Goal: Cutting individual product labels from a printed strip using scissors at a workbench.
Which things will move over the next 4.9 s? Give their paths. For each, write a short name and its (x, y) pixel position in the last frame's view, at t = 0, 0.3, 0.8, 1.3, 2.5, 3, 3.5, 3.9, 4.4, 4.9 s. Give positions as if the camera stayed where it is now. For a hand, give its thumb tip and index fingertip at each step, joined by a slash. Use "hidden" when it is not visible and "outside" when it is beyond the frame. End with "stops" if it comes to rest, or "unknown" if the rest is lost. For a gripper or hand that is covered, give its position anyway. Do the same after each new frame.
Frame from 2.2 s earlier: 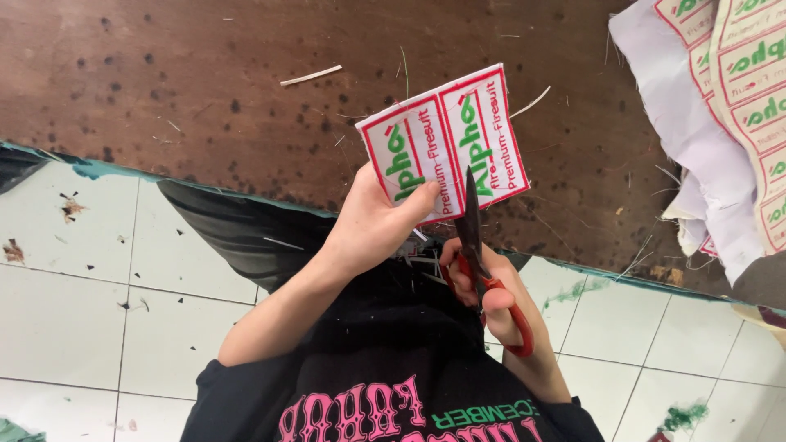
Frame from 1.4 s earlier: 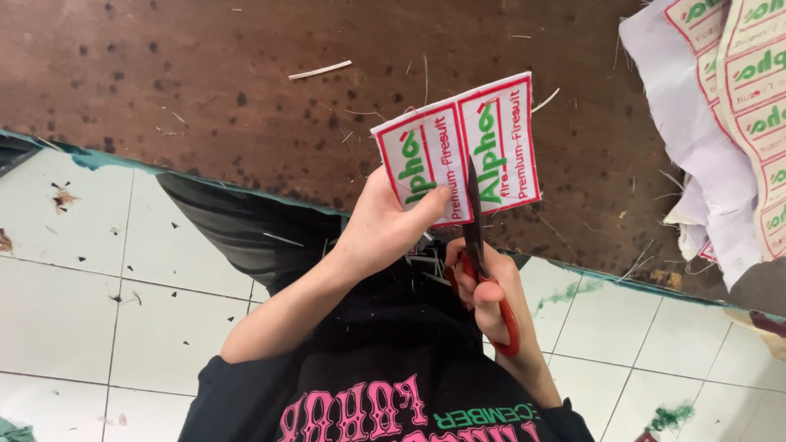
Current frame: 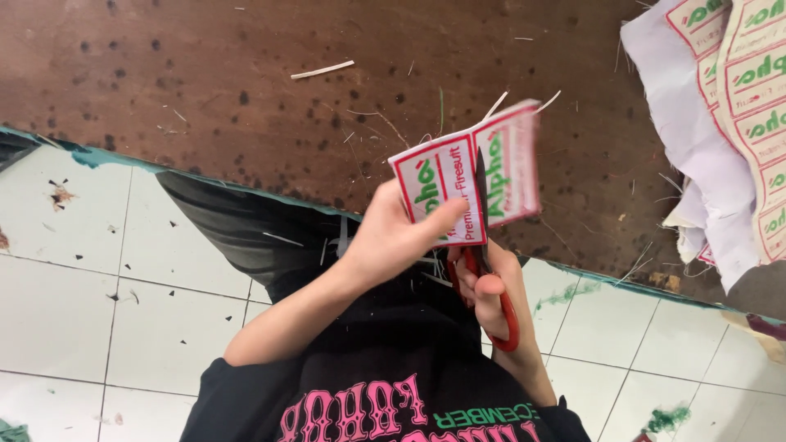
red-handled scissors: (483, 255) (480, 254) (478, 255) (482, 255) (490, 243) (512, 229) (533, 265) (526, 230) (530, 234) (525, 286)
white Alpha label with red border: (440, 193) (436, 195) (436, 206) (441, 212) (453, 218) (471, 184) (436, 219) (457, 246) (452, 248) (420, 241)
white Alpha label with red border: (507, 166) (501, 166) (506, 184) (514, 197) (528, 205) (495, 154) stops
left hand: (466, 199)/(470, 192) (456, 174)/(447, 175) (455, 182)/(442, 188) (457, 191)/(447, 195) (475, 193)/(465, 195) (491, 158)/(486, 155) (445, 186)/(445, 206) (445, 247)/(463, 228) (466, 230)/(467, 234) (451, 227)/(441, 230)
right hand: (496, 293)/(448, 264) (483, 302)/(447, 268) (484, 297)/(457, 284) (488, 296)/(465, 288) (495, 277)/(463, 262) (578, 251)/(483, 244) (559, 309)/(483, 256) (488, 239)/(479, 223) (480, 234)/(484, 223) (531, 348)/(491, 279)

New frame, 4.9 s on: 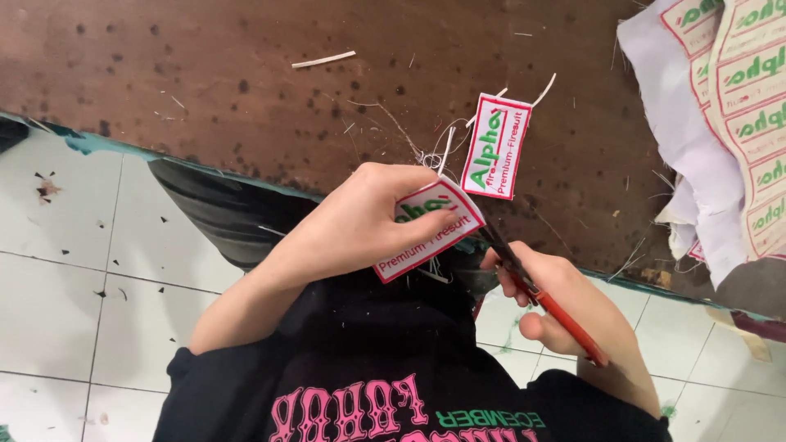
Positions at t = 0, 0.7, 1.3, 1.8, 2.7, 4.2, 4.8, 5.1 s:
red-handled scissors: (522, 277) (522, 275) (519, 276) (522, 277) (521, 267) (508, 245) (501, 236) (497, 236)
white Alpha label with red border: (421, 228) (418, 233) (419, 236) (417, 249) (420, 250) (425, 240) stops
left hand: (453, 215)/(442, 219) (450, 216)/(445, 224) (449, 221)/(448, 226) (450, 250)/(448, 248) (441, 232)/(445, 238) (443, 223)/(443, 225) (443, 223)/(445, 225) (447, 225)/(450, 228)
right hand: (529, 336)/(488, 271) (534, 316)/(498, 279) (511, 322)/(496, 269) (474, 330)/(538, 249) (469, 310)/(540, 236) (459, 296)/(526, 216) (458, 294)/(520, 222) (453, 301)/(509, 214)

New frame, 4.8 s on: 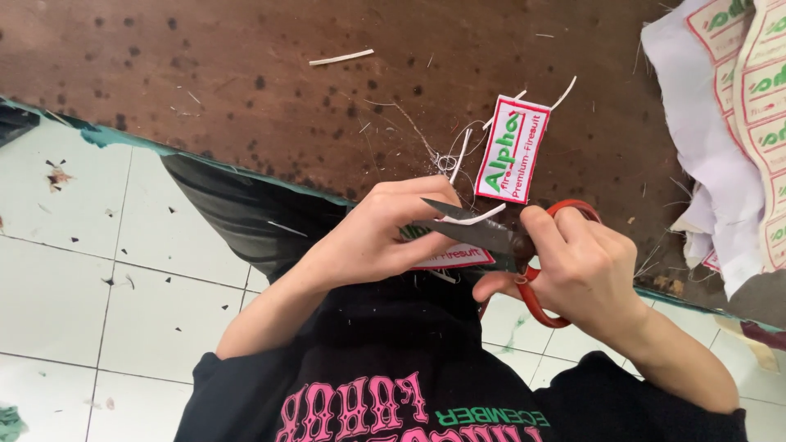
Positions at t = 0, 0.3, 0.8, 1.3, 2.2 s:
red-handled scissors: (516, 242) (511, 241) (553, 266) (575, 246) (511, 263)
white Alpha label with red border: (442, 246) (442, 246) (425, 247) (456, 248) (416, 179)
left hand: (460, 229)/(462, 232) (463, 231)/(466, 234) (448, 243)/(464, 222) (409, 217)/(435, 158) (457, 211)/(451, 246)
right hand: (470, 298)/(535, 228) (464, 306)/(523, 219) (507, 278)/(511, 259) (513, 250)/(528, 229) (525, 311)/(461, 256)

